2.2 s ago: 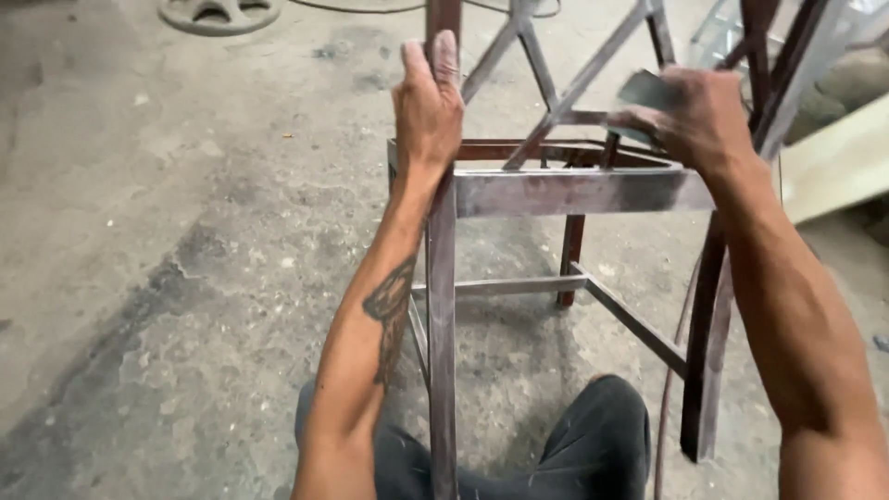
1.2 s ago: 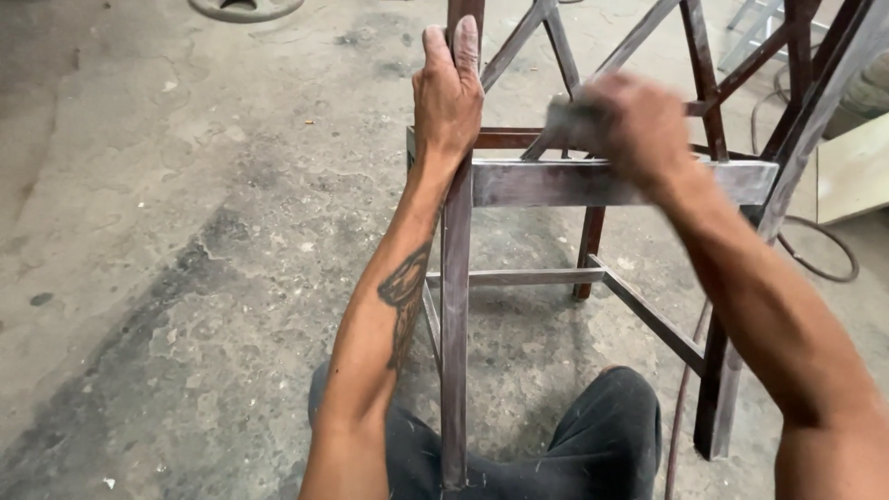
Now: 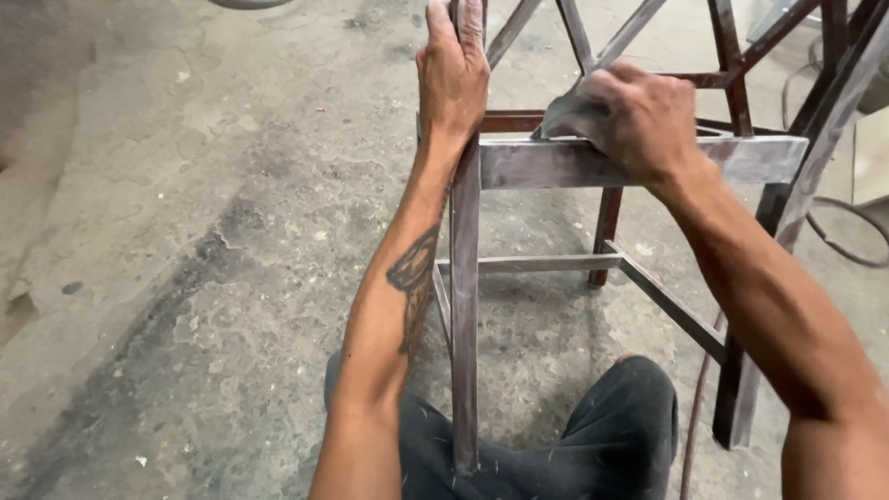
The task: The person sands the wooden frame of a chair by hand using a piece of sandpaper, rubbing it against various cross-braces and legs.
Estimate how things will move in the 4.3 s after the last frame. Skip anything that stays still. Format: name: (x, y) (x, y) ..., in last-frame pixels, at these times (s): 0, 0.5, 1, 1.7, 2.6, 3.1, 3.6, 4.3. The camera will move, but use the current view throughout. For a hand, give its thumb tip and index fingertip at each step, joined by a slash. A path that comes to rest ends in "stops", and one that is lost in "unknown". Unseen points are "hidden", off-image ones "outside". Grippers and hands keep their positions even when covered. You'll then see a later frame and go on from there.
grey sandpaper piece: (572, 111) (575, 108) (761, 26) (725, 16) (535, 131) (564, 83) (611, 50) (669, 130)
wooden lattice-back chair frame: (618, 162) (612, 165) (655, 169) (653, 178) (667, 186) (656, 172) (662, 183) (624, 187)
left hand: (471, 10)/(466, 16) (469, 10)/outside (479, 3)/(473, 35) (809, 56)/outside (513, 40)/(525, 40) (605, 44)/(575, 20) outside/(579, 27) (559, 7)/(552, 0)
right hand: (553, 121)/(580, 106) (600, 88)/(613, 96) outside (727, 20)/(715, 36) (674, 52)/(729, 22) (697, 24)/(727, 16) (725, 31)/(738, 6) (669, 129)/(662, 98)

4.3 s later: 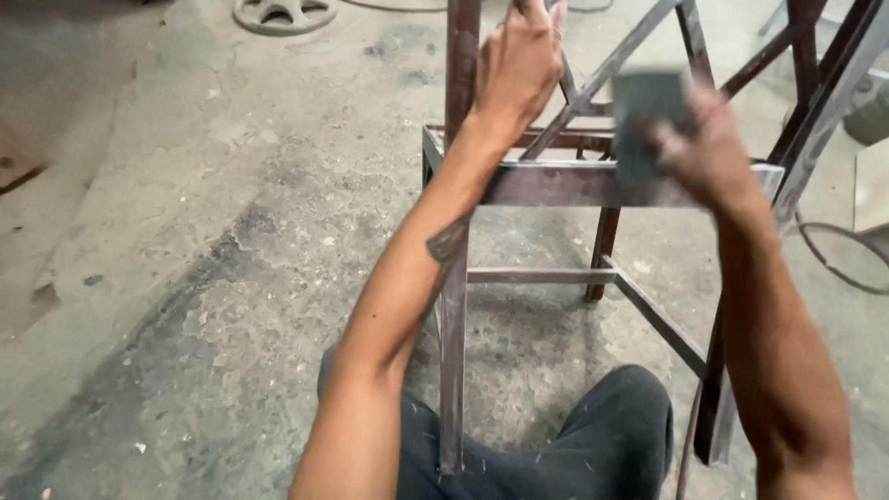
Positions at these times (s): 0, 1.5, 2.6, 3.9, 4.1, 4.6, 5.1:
grey sandpaper piece: (647, 128) (563, 128) (639, 102) (640, 120) (583, 117) (645, 116) (614, 118)
wooden lattice-back chair frame: (611, 183) (601, 188) (614, 183) (630, 170) (637, 171) stops
left hand: (550, 23)/(545, 17) (545, 41)/(551, 49) (554, 57)/(549, 50) outside outside outside (565, 0)/outside
right hand: (647, 126)/(641, 100) (536, 155)/(569, 140) (632, 62)/(663, 22) (638, 151)/(658, 100) (608, 155)/(597, 98) (646, 153)/(655, 98) (641, 173)/(625, 102)

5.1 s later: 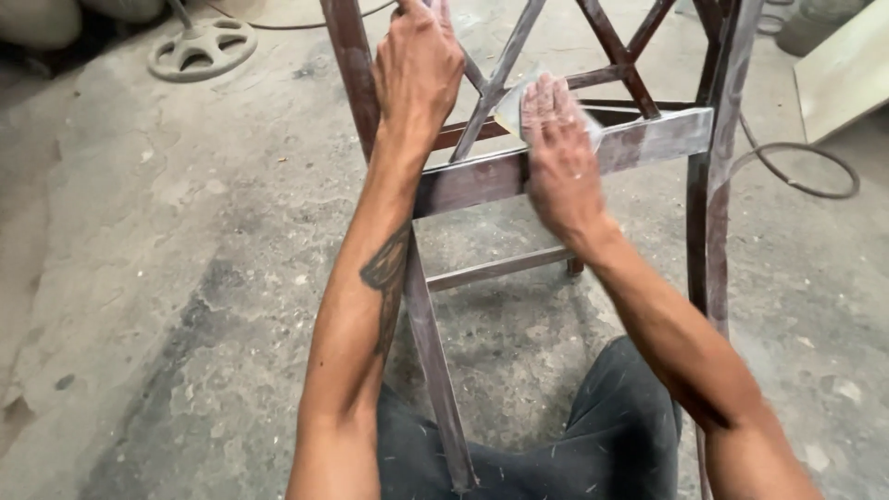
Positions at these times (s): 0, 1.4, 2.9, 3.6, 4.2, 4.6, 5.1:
grey sandpaper piece: (522, 108) (616, 79) (601, 27) (651, 40) outside (653, 32) (542, 35)
wooden lattice-back chair frame: (563, 160) (568, 162) (560, 161) (562, 168) (556, 174) stops
left hand: (438, 2)/(424, 4) outside/(420, 3) outside/(421, 6) (443, 4)/(425, 14) (445, 7)/(425, 13) (446, 8)/(430, 22) (447, 7)/(429, 14)
right hand: (564, 156)/(528, 90) (633, 137)/(630, 63) (618, 76)/(576, 6) (607, 57)/(673, 33) (575, 8)/outside (604, 51)/(677, 15) (586, 48)/(539, 4)

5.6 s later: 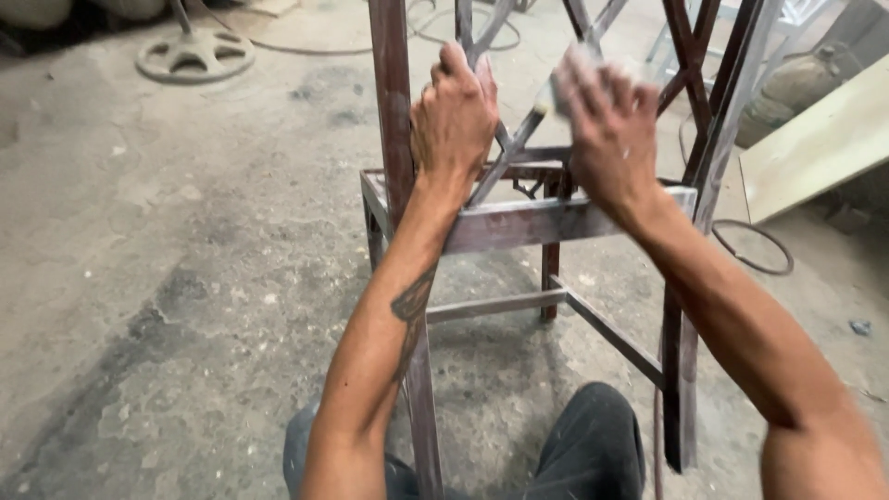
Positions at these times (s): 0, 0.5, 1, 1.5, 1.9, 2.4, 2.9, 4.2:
grey sandpaper piece: (572, 83) (574, 91) (621, 13) outside outside outside (530, 7) (582, 151)
left hand: (483, 61)/(466, 67) (482, 60)/(465, 64) (490, 62)/(466, 71) (487, 68)/(473, 81) (487, 72)/(472, 85) (468, 60)/(464, 77) (471, 89)/(448, 48) (477, 71)/(444, 31)
right hand: (596, 117)/(558, 66) (604, 119)/(561, 74) (578, 24)/(622, 12) (569, 14)/outside (552, 0)/outside (582, 7)/outside (554, 29)/(499, 6) (578, 151)/(594, 142)

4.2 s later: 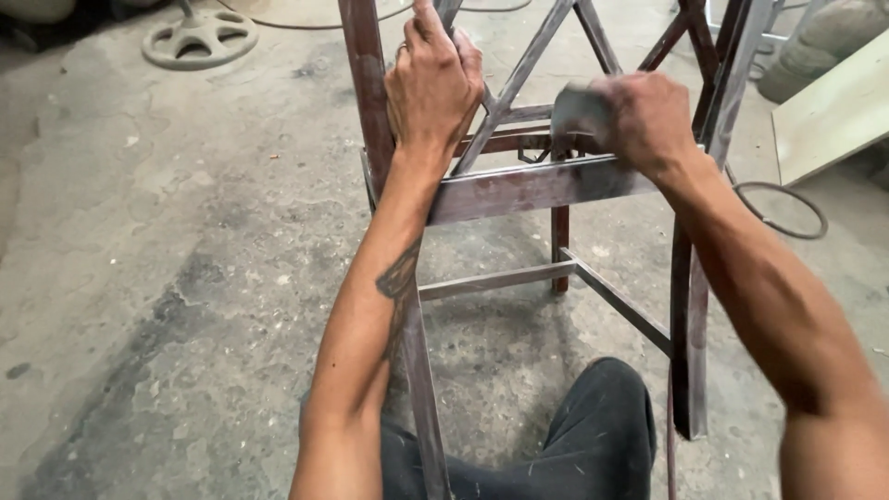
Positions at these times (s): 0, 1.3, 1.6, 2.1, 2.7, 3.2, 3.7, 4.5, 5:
grey sandpaper piece: (581, 114) (474, 78) (460, 74) (519, 138) (541, 114) (554, 106) (539, 94) (516, 107) (507, 101)
wooden lattice-back chair frame: (563, 183) (565, 176) (542, 173) (553, 172) (549, 178) (550, 174) (544, 189) (543, 185) (539, 183)
left hand: (460, 32)/outside (515, 45)/(450, 62) (500, 44)/(438, 44) (541, 118)/(528, 94) (562, 119)/(544, 107) (533, 113)/(541, 105) (545, 89)/(525, 71) (462, 126)/(550, 112) (455, 104)/(530, 105)
right hand: (576, 114)/(594, 103) (563, 105)/(554, 99) (687, 76)/(718, 76) (690, 86)/(734, 76) (688, 91)/(739, 82) (687, 88)/(711, 110) (690, 101)/(727, 105) (694, 93)/(738, 89) (685, 94)/(752, 77)

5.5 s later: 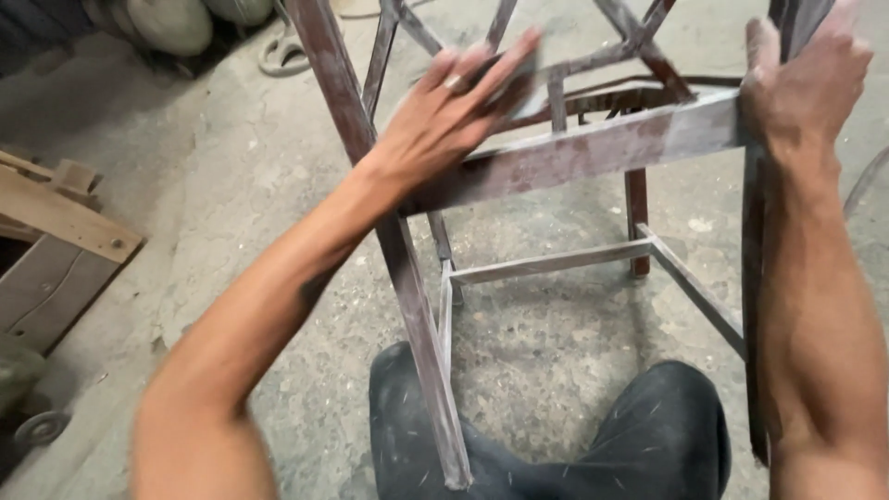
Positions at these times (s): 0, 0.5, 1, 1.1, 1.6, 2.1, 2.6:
grey sandpaper piece: (507, 86) (474, 88) (498, 79) (560, 68) (603, 61) (568, 71) (585, 57)
left hand: (487, 85)/(536, 75) (446, 112)/(500, 93) (470, 105)/(528, 89) (523, 86)/(590, 74) (562, 83)/(629, 70) (517, 95)/(596, 83) (551, 88)/(622, 74)
right hand: (758, 18)/(831, 6) (753, 20)/(795, 35) (748, 20)/(799, 39) (743, 22)/(793, 36) (742, 29)/(792, 33) (753, 32)/(822, 14) (748, 33)/(793, 44)

